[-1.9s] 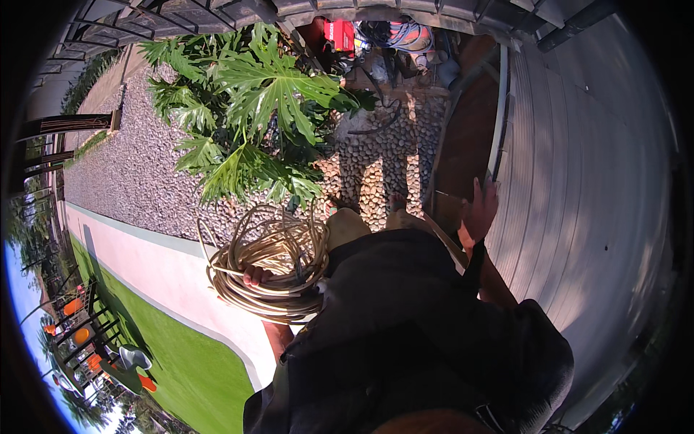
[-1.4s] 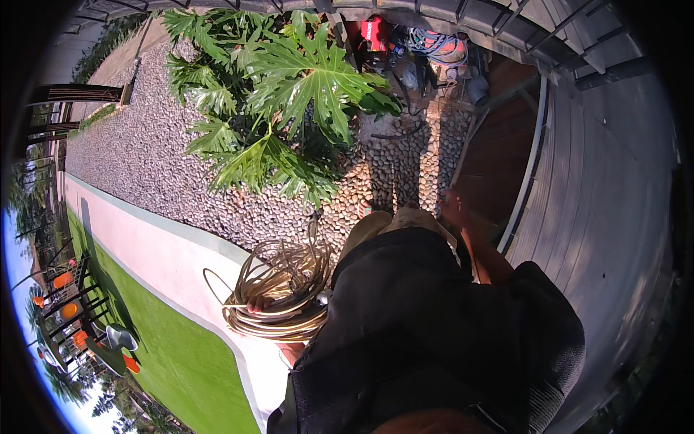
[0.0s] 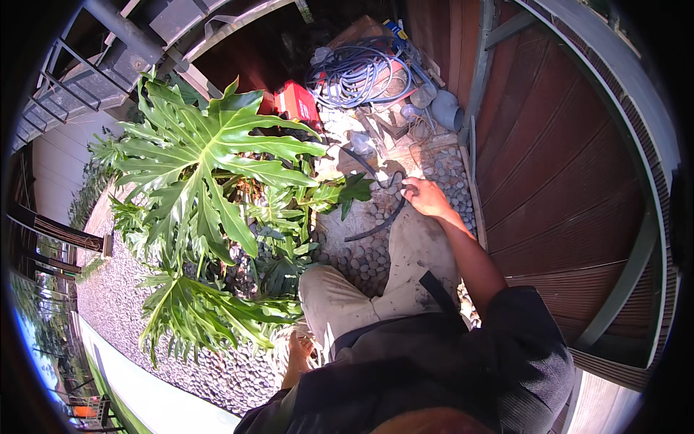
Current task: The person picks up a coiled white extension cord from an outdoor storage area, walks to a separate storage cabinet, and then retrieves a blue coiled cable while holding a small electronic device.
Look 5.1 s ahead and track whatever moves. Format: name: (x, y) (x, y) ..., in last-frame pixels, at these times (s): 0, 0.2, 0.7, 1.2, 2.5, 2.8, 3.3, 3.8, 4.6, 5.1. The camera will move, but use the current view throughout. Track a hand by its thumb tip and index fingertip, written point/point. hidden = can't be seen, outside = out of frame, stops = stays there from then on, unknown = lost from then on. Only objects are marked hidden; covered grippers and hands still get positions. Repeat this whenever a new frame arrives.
red portable welding machine: (297, 106) (297, 106) (297, 106) (298, 108) (333, 178) (335, 235) (342, 236) (341, 235) (340, 223) (343, 222)
black power cord: hidden hidden hidden hidden hidden hidden hidden (297, 243) (223, 303) (220, 375)
right hand: (407, 194)/(406, 185) (431, 211)/(434, 207) (427, 215)/(438, 198) (416, 228)/(428, 211) (392, 219)/(396, 212) (368, 205)/(368, 206) (339, 195)/(335, 201) (388, 163)/(376, 165) (342, 226)/(345, 229) (316, 243)/(308, 238)

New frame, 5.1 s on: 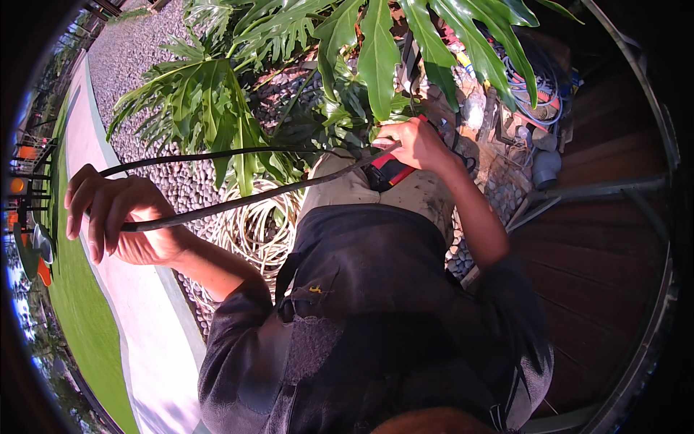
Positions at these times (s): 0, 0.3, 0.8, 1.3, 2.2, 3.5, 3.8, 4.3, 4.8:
black power cord: (184, 217) (317, 161) (403, 154) (366, 176) (376, 124) (329, 179) (407, 146) (416, 113) (410, 117)
left hand: (81, 199)/(78, 198) (102, 212)/(99, 202) (408, 169)/(403, 168) (358, 172)/(366, 168) (400, 127)/(411, 108) (274, 146)/(296, 138) (404, 158)/(408, 151) (417, 153)/(404, 139) (415, 167)/(409, 142)
right hand: (388, 149)/(384, 138) (507, 128)/(509, 133) (406, 207)/(409, 197) (397, 169)/(398, 122) (446, 141)/(415, 141) (410, 162)/(416, 161) (395, 199)/(400, 196) (440, 102)/(440, 96) (451, 52)/(452, 55)

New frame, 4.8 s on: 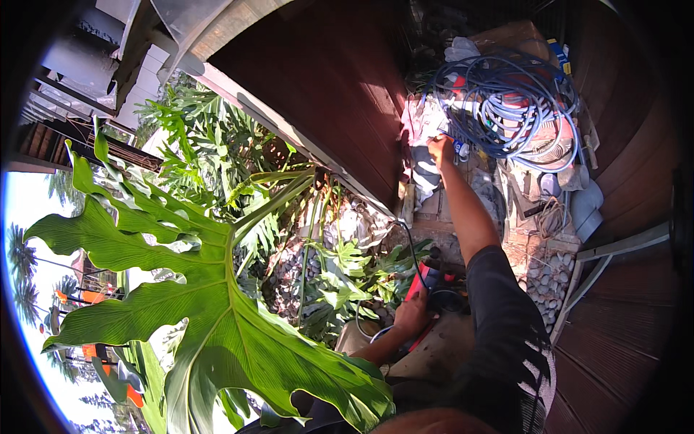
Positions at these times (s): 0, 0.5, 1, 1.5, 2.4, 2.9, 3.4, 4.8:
black power cord: (415, 260) (419, 263) (416, 249) (409, 241) (413, 244) (412, 245) (411, 248) hidden
long red and blue electrode box: hidden (450, 110) (436, 216) (419, 297) (425, 295) (424, 294) (426, 293) (408, 326)
coiled blue cable: (507, 109) (507, 109) (507, 109) (507, 109) (507, 109) (502, 101) (500, 140) (455, 312)
left hand: (438, 315)/(424, 290) (439, 316)/(427, 290) (434, 312)/(422, 293) (430, 298)/(420, 285) (437, 302)/(421, 285) (437, 302)/(418, 281) (436, 299)/(419, 277) (409, 324)/(426, 323)
right hand: (430, 138)/(433, 139) (432, 117)/(432, 117) (426, 245)/(425, 247) (470, 235)/(479, 225) (514, 145)/(508, 115) (515, 146)/(510, 116) (496, 184)/(502, 179) (420, 342)/(438, 321)

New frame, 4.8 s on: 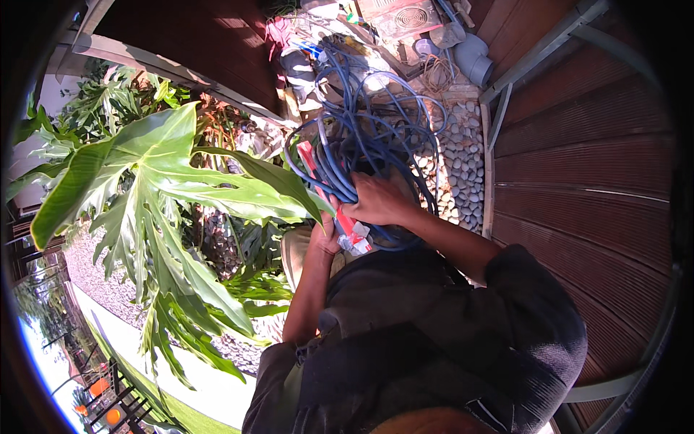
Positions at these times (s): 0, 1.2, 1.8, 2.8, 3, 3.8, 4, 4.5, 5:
red portable welding machine: (347, 175) (347, 175) (347, 175) (347, 175) (347, 175) (410, 375) (435, 368) (462, 390) (457, 426)
long red and blue electrode box: (331, 201) (328, 203) (356, 223) (336, 218) (346, 241) hidden hidden hidden hidden
coiled blue cable: (363, 163) (373, 172) (376, 231) (351, 308) (335, 345) hidden hidden hidden hidden
left hand: (329, 196)/(347, 193) (328, 205)/(346, 190) (381, 223)/(375, 197) (377, 269)/(304, 230) (377, 332)/(302, 280) outside outside outside outside
right hand: (345, 205)/(353, 181) (397, 116)/(396, 118) (389, 196)/(366, 200) (354, 225)/(326, 205) (356, 269)/(327, 249) unknown

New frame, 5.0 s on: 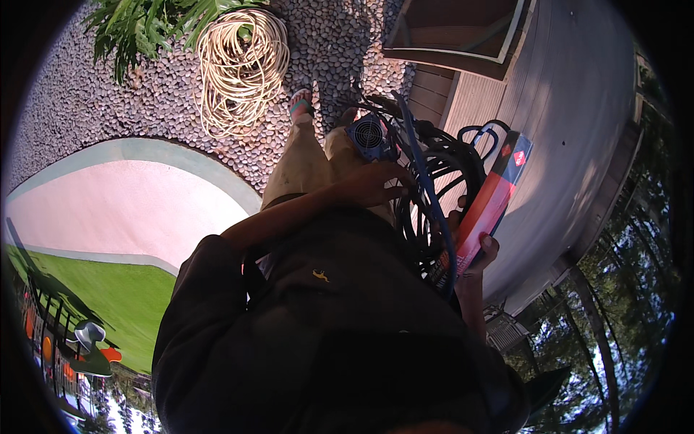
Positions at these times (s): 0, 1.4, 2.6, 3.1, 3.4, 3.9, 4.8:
red portable welding machine: (371, 136) (349, 170) (313, 139) (290, 131) (290, 154) (298, 155) (321, 135)
long red and blue electrode box: (486, 208) (509, 252) (421, 237) (439, 242) (462, 246) (445, 236) (435, 214)
coiled blue cable: (442, 201) (482, 245) (428, 229) (439, 213) (458, 203) (455, 200) (452, 216)
left hand: (406, 195)/(409, 181) (439, 322)/(411, 325) (357, 262)/(351, 266) (338, 143)/(328, 135) (295, 150)/(281, 158) (279, 168)/(281, 165) (429, 263)/(418, 245)
right hand: (488, 237)/(461, 196) (519, 263)/(515, 225) (448, 282)/(424, 230) (462, 288)/(444, 233) (478, 291)/(461, 244) (470, 283)/(454, 239) (453, 228)/(428, 227)

